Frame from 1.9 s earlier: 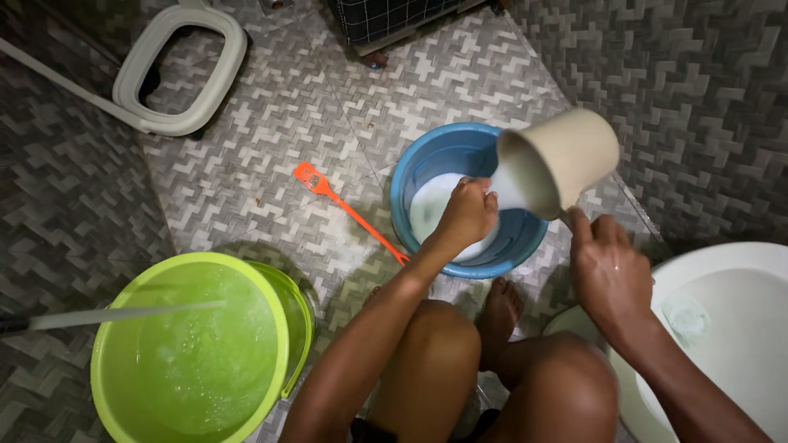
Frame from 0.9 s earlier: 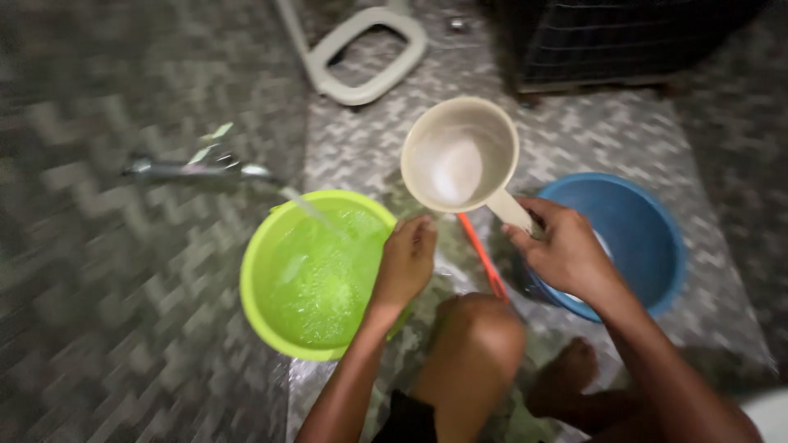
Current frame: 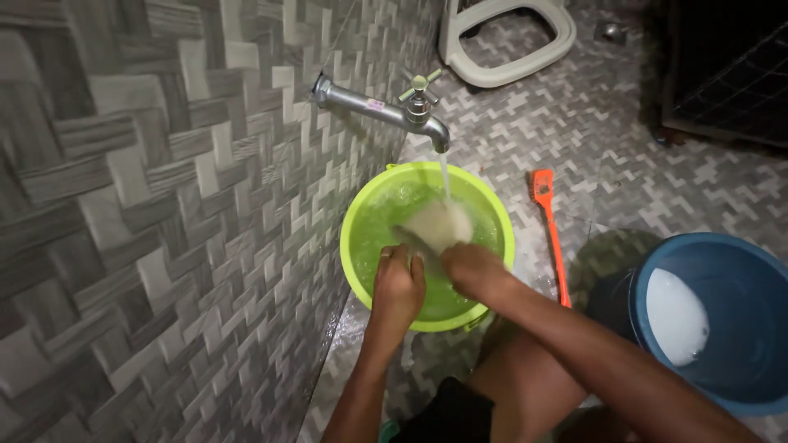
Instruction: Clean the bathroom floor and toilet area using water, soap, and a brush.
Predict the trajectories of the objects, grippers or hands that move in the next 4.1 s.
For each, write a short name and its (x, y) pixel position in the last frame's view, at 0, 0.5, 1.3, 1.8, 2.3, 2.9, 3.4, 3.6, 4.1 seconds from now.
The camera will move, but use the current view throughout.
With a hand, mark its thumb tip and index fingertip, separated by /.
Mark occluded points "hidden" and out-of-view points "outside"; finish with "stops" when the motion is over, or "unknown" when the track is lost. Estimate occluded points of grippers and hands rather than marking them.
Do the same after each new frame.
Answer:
beige plastic water dipper: (438, 229) (462, 227) outside outside outside (724, 335) (776, 340) (717, 340) outside
left hand: (416, 254)/(408, 244) (437, 247)/(416, 225) (775, 346)/(779, 339) (778, 387)/(779, 389) (725, 326)/(718, 324) (712, 324)/(707, 323) (733, 331)/(730, 329) (738, 330)/(733, 326) (742, 334)/(741, 336)
right hand: (460, 267)/(457, 264) (504, 273)/(509, 263) outside outside outside (729, 383)/(742, 383) (758, 401)/(760, 406) (685, 371)/(682, 372) outside

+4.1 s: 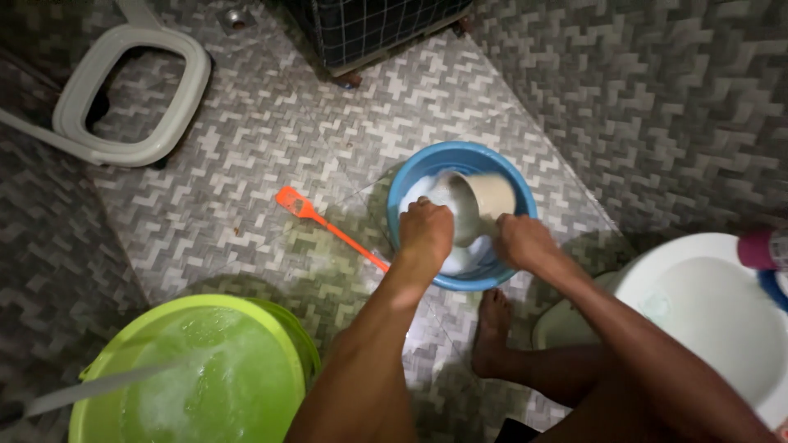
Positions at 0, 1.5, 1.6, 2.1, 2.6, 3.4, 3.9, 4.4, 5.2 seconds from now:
beige plastic water dipper: (480, 206) (702, 286) (733, 323) outside outside outside outside outside outside
left hand: (437, 227)/(439, 225) (607, 228)/(600, 231) (616, 249)/(608, 269) (687, 384)/(682, 383) outside outside outside outside outside
right hand: (499, 239)/(504, 234) (769, 395)/(750, 376) outside outside outside outside outside outside outside

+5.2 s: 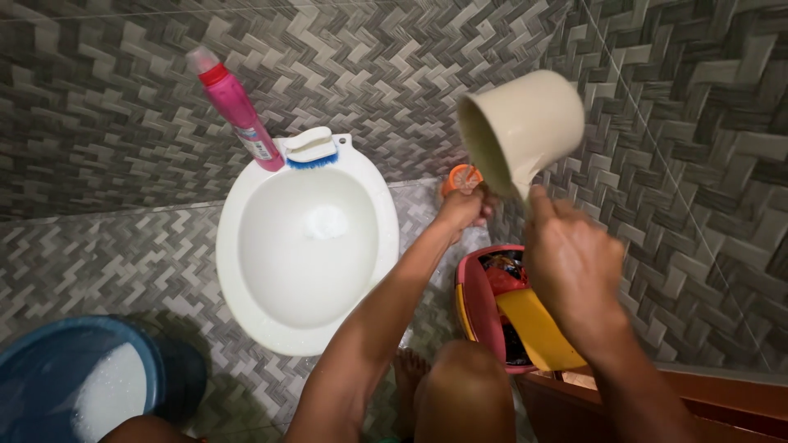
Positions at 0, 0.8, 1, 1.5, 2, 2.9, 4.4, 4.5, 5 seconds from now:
beige plastic water dipper: (521, 129) (203, 277) (83, 358) (51, 423) (107, 427) (264, 311) (402, 170) (402, 205) (210, 249)
left hand: (481, 190)/(493, 194) (223, 303)/(296, 288) (153, 378)/(206, 360) outside outside (311, 304)/(313, 300) (389, 223)/(389, 224) (395, 247)/(392, 243) (270, 292)/(281, 275)
right hand: (536, 223)/(541, 198) (268, 355)/(269, 315) (164, 412)/(166, 379) (125, 431)/(107, 420) outside/(160, 424) (330, 382)/(340, 336) (436, 232)/(434, 215) (446, 279)/(429, 238) (311, 352)/(266, 299)

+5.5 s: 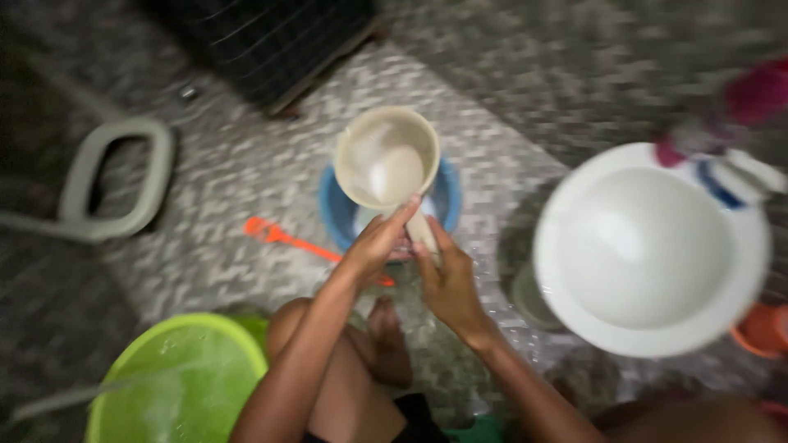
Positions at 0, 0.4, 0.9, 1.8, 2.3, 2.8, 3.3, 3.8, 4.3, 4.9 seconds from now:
beige plastic water dipper: (387, 160) (254, 208) (285, 181) (494, 149) outside outside outside outside outside outside
long flat-headed orange scrub brush: (318, 251) (318, 251) (318, 251) (554, 293) outside (678, 385) (696, 375) (673, 307) (717, 352) (663, 402)
left hand: (408, 202)/(425, 220) (303, 234)/(310, 239) (318, 232)/(319, 235) (479, 240)/(484, 249) (776, 380)/(728, 380) (755, 365)/(738, 349) (754, 344)/(739, 325) (730, 315)/(714, 305) (735, 325)/(713, 319) (765, 341)/(752, 323)
right hand: (421, 246)/(433, 219) (330, 257)/(326, 246) (328, 244)/(332, 249) (540, 339)/(560, 302) outside (631, 377)/(661, 389) (634, 373)/(663, 372) (627, 321)/(659, 315) (666, 367)/(700, 360) (586, 404)/(619, 383)

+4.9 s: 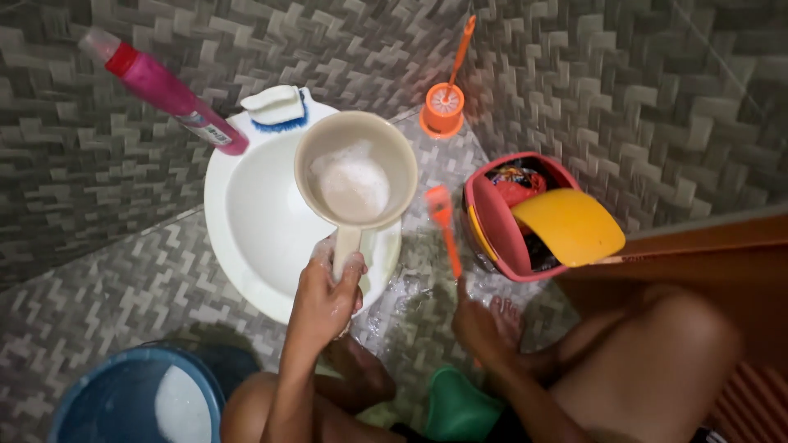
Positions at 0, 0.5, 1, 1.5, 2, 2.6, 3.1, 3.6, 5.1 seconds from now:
beige plastic water dipper: (356, 172) (353, 199) (294, 239) (323, 240) (330, 251) (308, 315) (320, 365) (323, 351) outside
long flat-headed orange scrub brush: (456, 268) (421, 252) (420, 281) (416, 250) (429, 273) (426, 279) (407, 279) (434, 300) (423, 377)
left hand: (357, 256)/(354, 241) (346, 282)/(351, 283) (306, 327)/(313, 326) (337, 331)/(336, 327) (356, 333)/(357, 338) (346, 405)/(341, 401) (352, 434)/(352, 437) (337, 425)/(322, 438) outside
right hand: (443, 323)/(438, 283) (440, 289)/(433, 259) (432, 305)/(429, 278) (413, 259)/(399, 242) (434, 291)/(430, 262) (435, 304)/(427, 284) (415, 305)/(414, 276) (438, 317)/(438, 283) (453, 392)/(430, 375)

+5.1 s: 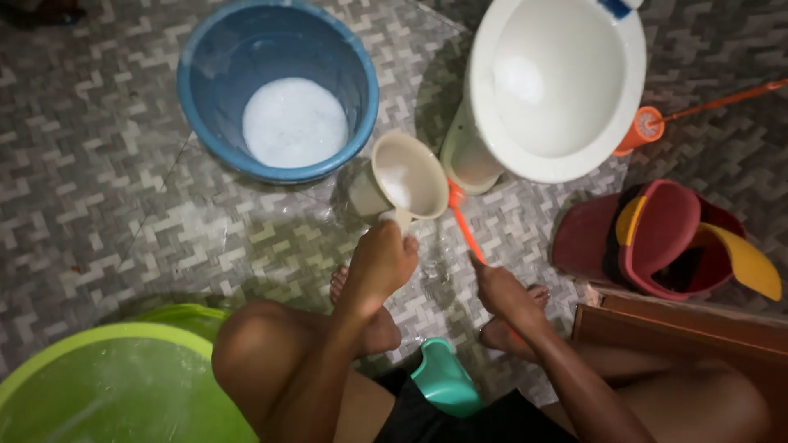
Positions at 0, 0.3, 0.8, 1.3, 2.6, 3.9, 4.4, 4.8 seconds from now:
beige plastic water dipper: (401, 180) (394, 177) (386, 174) (383, 168) (441, 184) (523, 177) (548, 178) (548, 177)
long flat-headed orange scrub brush: (479, 256) (485, 263) (477, 248) (456, 203) (501, 265) (542, 201) (620, 160) (573, 151)
left hand: (414, 237)/(398, 243) (408, 236)/(394, 242) (406, 236)/(393, 246) (402, 228)/(394, 235) (444, 237)/(421, 244) (506, 239)/(485, 242) (525, 226)/(510, 230) (529, 219)/(514, 221)
right hand: (488, 284)/(478, 261) (491, 287)/(487, 254) (489, 291)/(484, 251) (461, 228)/(462, 193) (498, 283)/(494, 290) (524, 229)/(540, 205) (591, 213)/(605, 200) (557, 192)/(571, 166)

